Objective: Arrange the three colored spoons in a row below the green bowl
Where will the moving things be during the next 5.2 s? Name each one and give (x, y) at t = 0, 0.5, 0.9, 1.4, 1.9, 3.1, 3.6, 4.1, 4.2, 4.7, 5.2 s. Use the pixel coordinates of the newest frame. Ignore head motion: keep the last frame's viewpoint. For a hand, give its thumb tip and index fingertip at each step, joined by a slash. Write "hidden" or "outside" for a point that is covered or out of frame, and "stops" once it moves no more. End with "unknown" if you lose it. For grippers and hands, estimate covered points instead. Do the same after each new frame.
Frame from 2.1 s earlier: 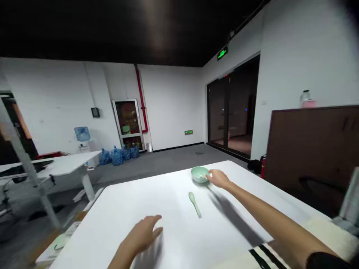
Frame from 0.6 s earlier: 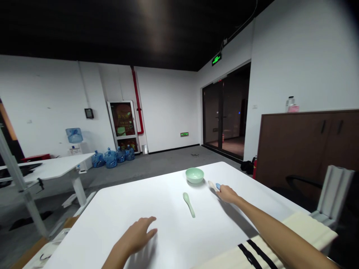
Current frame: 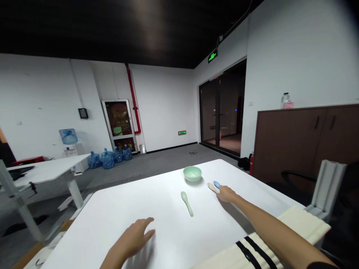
beige spoon: (214, 188) (213, 190) (213, 190) (213, 190) (213, 190) hidden hidden (215, 190) (214, 190) (203, 171) (193, 176)
blue spoon: (218, 185) (221, 187) (212, 185) (200, 192) (200, 194) stops
right hand: (217, 195)/(220, 195) (226, 193)/(228, 192) (216, 189)/(218, 190) (205, 197)/(207, 199) (205, 201)/(207, 198) (205, 193)/(207, 180) (208, 185)/(210, 180) (218, 196)/(220, 193) (220, 198)/(221, 194) (208, 176)/(210, 177) (195, 176)/(198, 175)

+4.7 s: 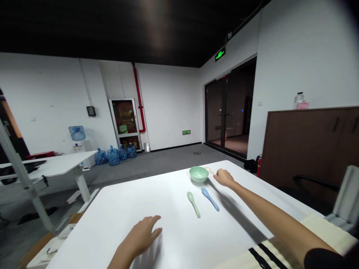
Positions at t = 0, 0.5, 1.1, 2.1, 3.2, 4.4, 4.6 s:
beige spoon: (211, 172) (200, 176) (203, 178) (202, 176) (200, 176) (198, 198) (198, 198)
right hand: (216, 177)/(218, 179) (202, 176)/(204, 175) (211, 178)/(213, 177) (207, 175)/(209, 175) (203, 179)/(205, 183) (205, 209)/(204, 208) (204, 209)/(203, 208)

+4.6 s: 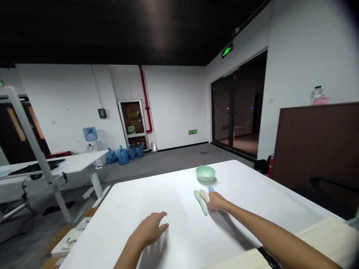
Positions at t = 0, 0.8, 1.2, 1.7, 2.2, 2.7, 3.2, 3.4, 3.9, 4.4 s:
green spoon: (200, 202) (197, 197) (213, 186) (226, 190) stops
right hand: (211, 207)/(211, 207) (202, 206)/(200, 203) (219, 191)/(222, 194) (231, 195)/(232, 195) (225, 187)/(231, 190) (219, 192)/(220, 180) (219, 190)/(221, 179) (220, 190)/(221, 179) (220, 189)/(221, 179) (217, 189)/(218, 185)

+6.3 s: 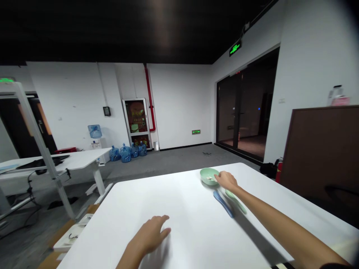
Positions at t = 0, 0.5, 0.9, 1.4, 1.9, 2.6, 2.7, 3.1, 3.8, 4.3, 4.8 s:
beige spoon: (213, 178) (215, 180) (215, 180) (215, 180) (215, 180) (211, 177) (210, 175) (215, 193) (222, 205) (228, 212) (228, 212)
blue spoon: (223, 203) (223, 203) (223, 203) (223, 203) (223, 203) (223, 203) (223, 203) (223, 203) (223, 203) (220, 198) (214, 200)
right hand: (216, 175)/(219, 179) (228, 196)/(231, 185) (228, 199)/(230, 187) (228, 199)/(230, 188) (225, 187)/(225, 186) (211, 178)/(215, 177) (212, 177)/(215, 177) (219, 200)/(223, 207) (221, 211)/(223, 214) (220, 206)/(223, 208) unknown

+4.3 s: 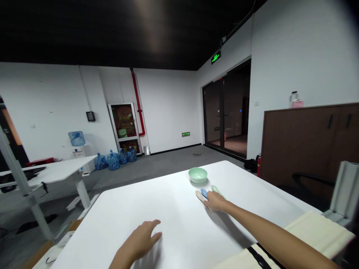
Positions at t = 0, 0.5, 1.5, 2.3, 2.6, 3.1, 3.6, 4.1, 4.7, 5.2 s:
beige spoon: (201, 197) (201, 197) (201, 197) (201, 197) (201, 197) (201, 197) (199, 200) (198, 172) (200, 177) (201, 178)
blue spoon: (205, 194) (199, 197) (190, 202) (191, 205) stops

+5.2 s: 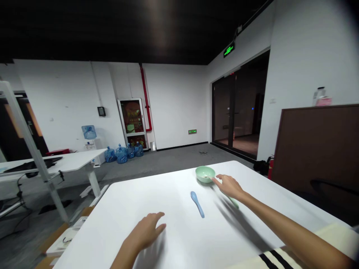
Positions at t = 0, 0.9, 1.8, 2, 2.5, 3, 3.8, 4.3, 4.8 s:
beige spoon: (209, 177) (209, 177) (206, 176) (205, 175) (222, 172) (233, 191) (230, 190) stops
green spoon: (233, 202) (233, 202) (233, 202) (233, 202) (233, 202) (233, 202) (231, 194) (224, 191) (216, 199)
right hand: (214, 179)/(216, 177) (216, 198)/(217, 187) (206, 177)/(209, 174) (205, 175)/(209, 175) (225, 178)/(229, 183) (239, 198)/(240, 198) (229, 193)/(234, 196) (226, 197)/(228, 195) (219, 203)/(221, 202)

